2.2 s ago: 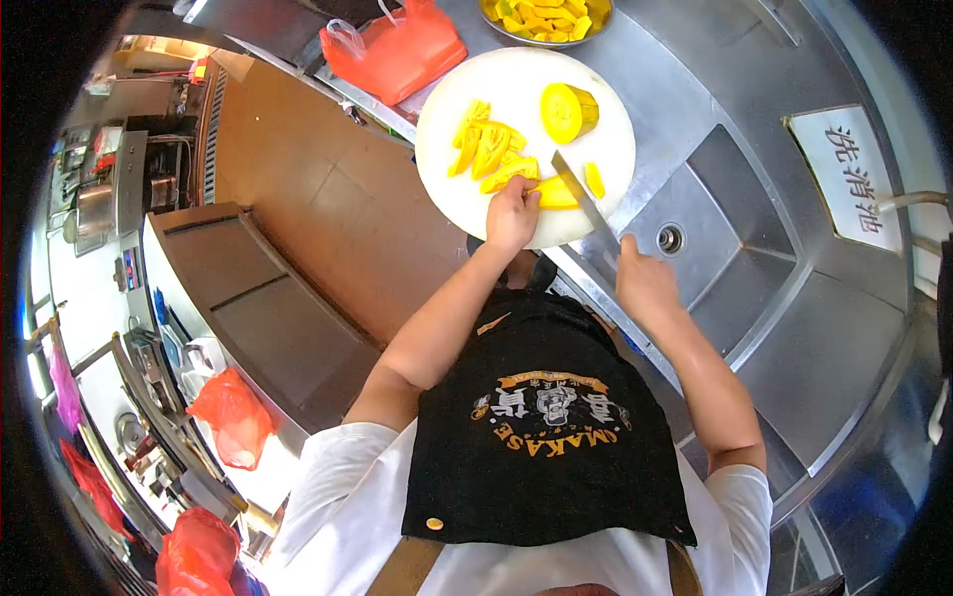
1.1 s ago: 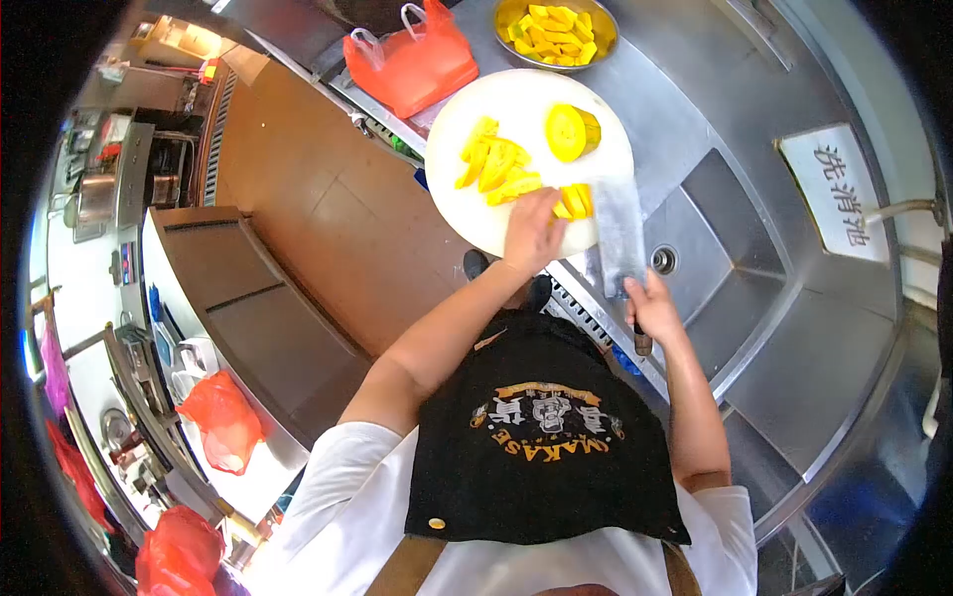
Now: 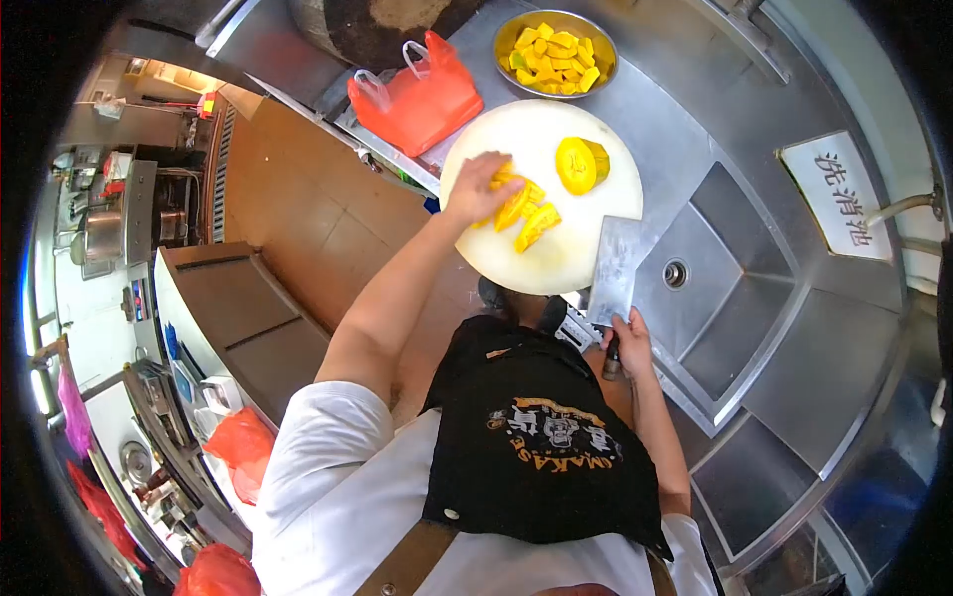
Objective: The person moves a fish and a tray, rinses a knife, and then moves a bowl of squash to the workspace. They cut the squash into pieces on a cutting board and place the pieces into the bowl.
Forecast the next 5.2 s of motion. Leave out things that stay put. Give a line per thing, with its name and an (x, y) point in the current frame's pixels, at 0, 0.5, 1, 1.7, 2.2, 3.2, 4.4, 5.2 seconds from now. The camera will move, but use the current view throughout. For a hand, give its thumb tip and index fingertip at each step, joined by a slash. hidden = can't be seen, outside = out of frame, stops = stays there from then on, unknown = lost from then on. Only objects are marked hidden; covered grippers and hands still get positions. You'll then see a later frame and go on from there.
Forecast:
steel cleaver: (615, 274) (559, 297) (431, 442) (363, 502) (605, 270) (579, 208) (526, 169) (524, 172)
bunch of squash trimmings: (520, 203) (563, 225) (378, 422) outside hidden hidden hidden hidden
round squash chunk: (582, 164) (582, 164) (582, 164) (582, 164) (582, 164) (528, 197) (541, 190) (523, 205)
left hand: (523, 187)/(509, 156) (575, 252)/(562, 221) (390, 452)/(363, 455) (356, 572)/(359, 568) (405, 330)/(397, 319) (518, 215)/(501, 179) (542, 211)/(528, 183) (507, 230)/(494, 204)
right hand: (614, 312)/(611, 309) (561, 307)/(559, 302) (442, 447)/(438, 442) (384, 501)/(383, 499) (616, 323)/(624, 305) (586, 270)/(595, 261) (546, 223)/(559, 217) (561, 232)/(566, 216)

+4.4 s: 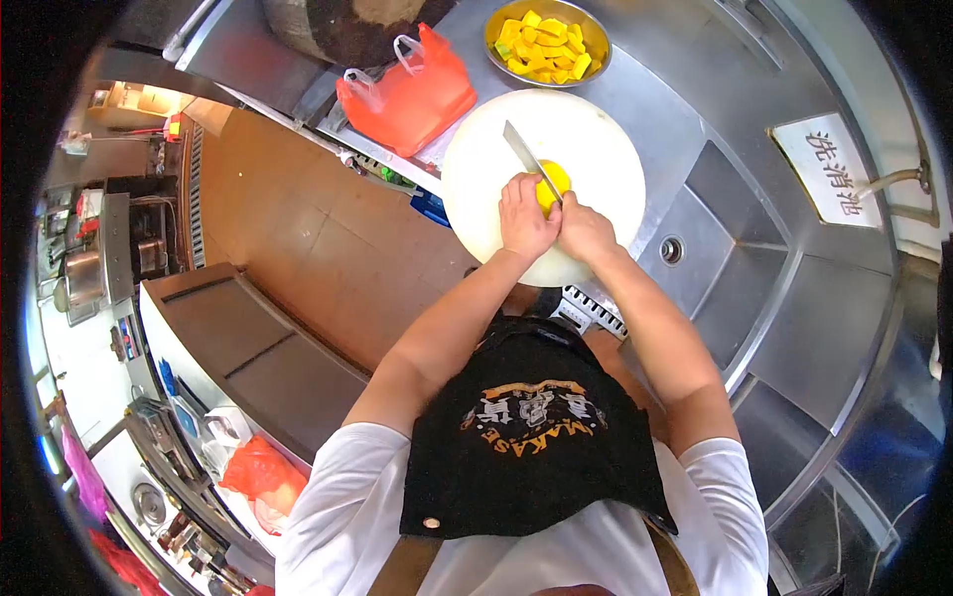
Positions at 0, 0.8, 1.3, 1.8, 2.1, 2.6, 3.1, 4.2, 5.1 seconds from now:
steel cleaver: (533, 162) (537, 167) (524, 170) (544, 184) (556, 192) (559, 198) (547, 194) (523, 212) (516, 230)
round squash chunk: (551, 183) (536, 200) (543, 194) (519, 211) (539, 214) (539, 215) (539, 218) (511, 219) (514, 213)
left hand: (554, 205)/(538, 177) (521, 227)/(507, 202) (541, 209)/(533, 188) (523, 212)/(515, 196) (546, 217)/(540, 203) (545, 219)/(536, 205) (543, 225)/(539, 198) (509, 225)/(509, 216) (496, 227)/(499, 219)
right hand: (559, 216)/(569, 208) (580, 226)/(582, 210) (569, 221)/(570, 208) (572, 248)/(578, 233) (581, 260)/(586, 243) (576, 265)/(580, 254) (565, 255)/(566, 243) (559, 270)/(560, 255) (535, 299)/(550, 279)

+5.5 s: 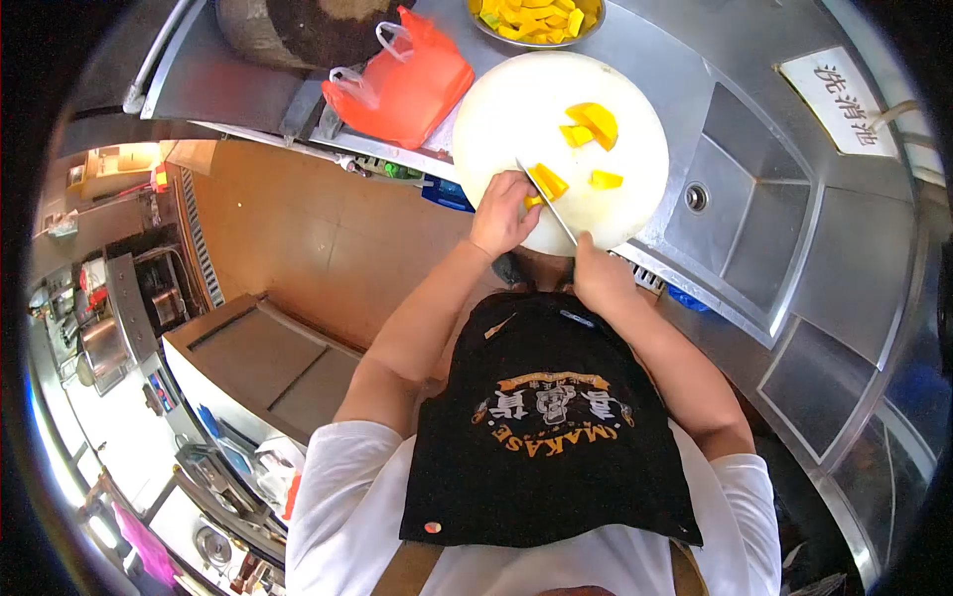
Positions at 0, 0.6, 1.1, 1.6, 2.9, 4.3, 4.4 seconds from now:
steel cleaver: (548, 204) (592, 260) (630, 240) (611, 232) (597, 198) (581, 212) (576, 216)
round squash chunk: (543, 185) (595, 205) hidden hidden hidden hidden hidden
small squash wedge: (576, 134) (576, 134) (580, 134) (560, 193) hidden (558, 204) (558, 211)
left hand: (535, 206)/(532, 192) (605, 205)/(598, 186) (581, 144)/(579, 116) (557, 189)/(540, 167) (587, 166)/(572, 126) (553, 219)/(549, 205) (553, 218)/(552, 209)
right hand: (589, 266)/(591, 247) (599, 283)/(595, 277) (643, 285)/(637, 275) (623, 275)/(620, 272) (603, 245)/(612, 233) (626, 270)/(626, 253) (621, 277)/(620, 256)

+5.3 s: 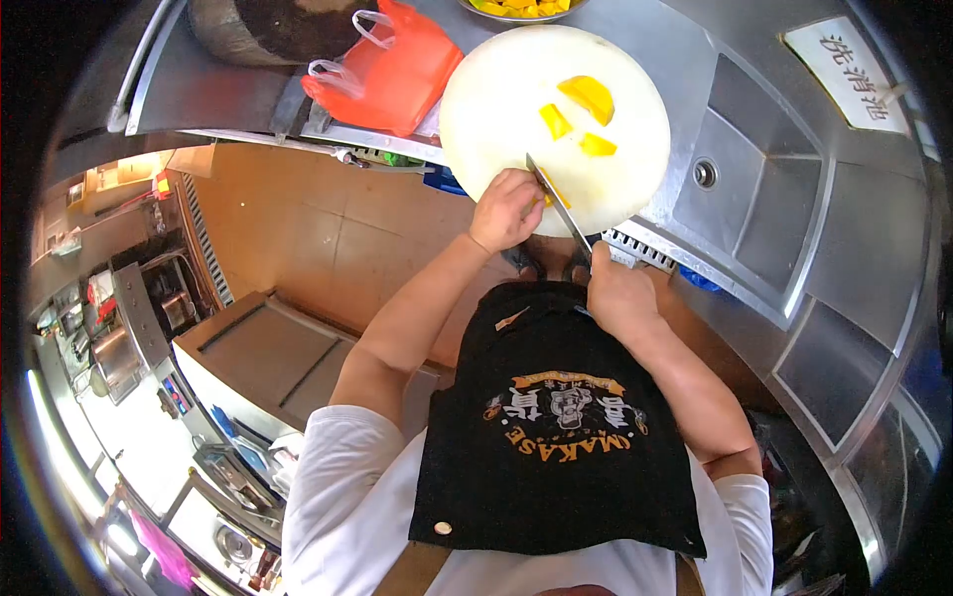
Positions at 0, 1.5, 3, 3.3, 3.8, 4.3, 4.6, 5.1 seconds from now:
steel cleaver: (560, 206) (561, 205) (637, 230) (619, 169) (509, 105) (516, 134) (548, 115) (567, 146)
half-round squash piece: (588, 97) (588, 97) (582, 75) (549, 154) (521, 164) (531, 158) (544, 148) (546, 150)
left hand: (539, 203)/(538, 197) (551, 206)/(551, 194) (573, 89)/(581, 65) (544, 167)/(531, 133) (484, 201)/(467, 187) (538, 177)/(521, 156) (554, 161)/(534, 133) (543, 166)/(526, 138)
right hand: (601, 279)/(603, 262) (593, 274)/(598, 262) (658, 287)/(653, 278) (645, 239)/(648, 224) (568, 170)/(573, 154) (568, 181)/(573, 172) (594, 170)/(596, 159) (611, 213)/(613, 198)

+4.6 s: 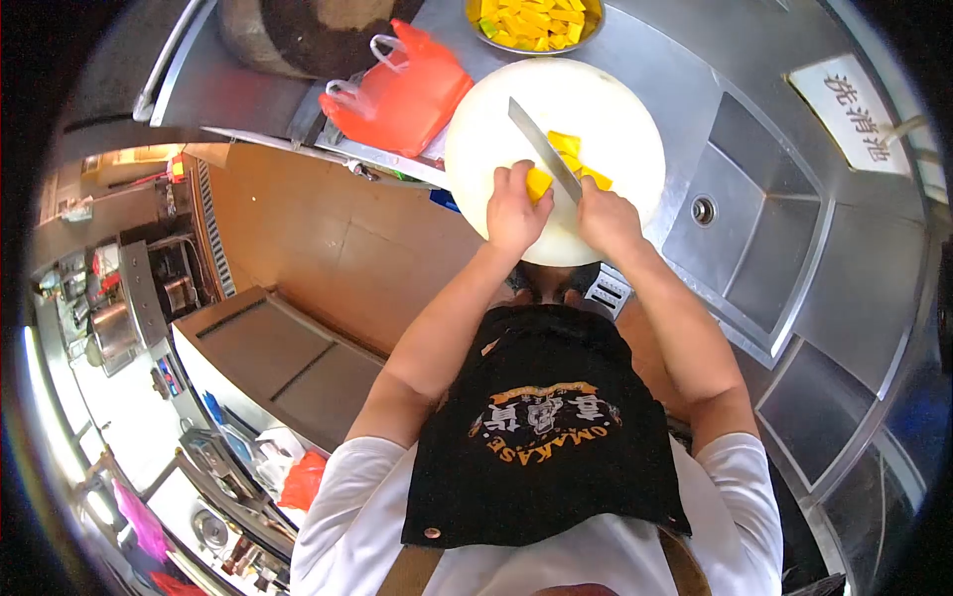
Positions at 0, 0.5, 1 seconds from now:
steel cleaver: (545, 150) (559, 182) (581, 194)
half-round squash piece: (536, 183) (538, 185) (560, 181)
left hand: (546, 195)/(529, 167) (536, 199)/(522, 171) (552, 195)/(549, 167)
right hand: (584, 206)/(587, 195) (595, 249)/(599, 234) (612, 264)/(617, 252)

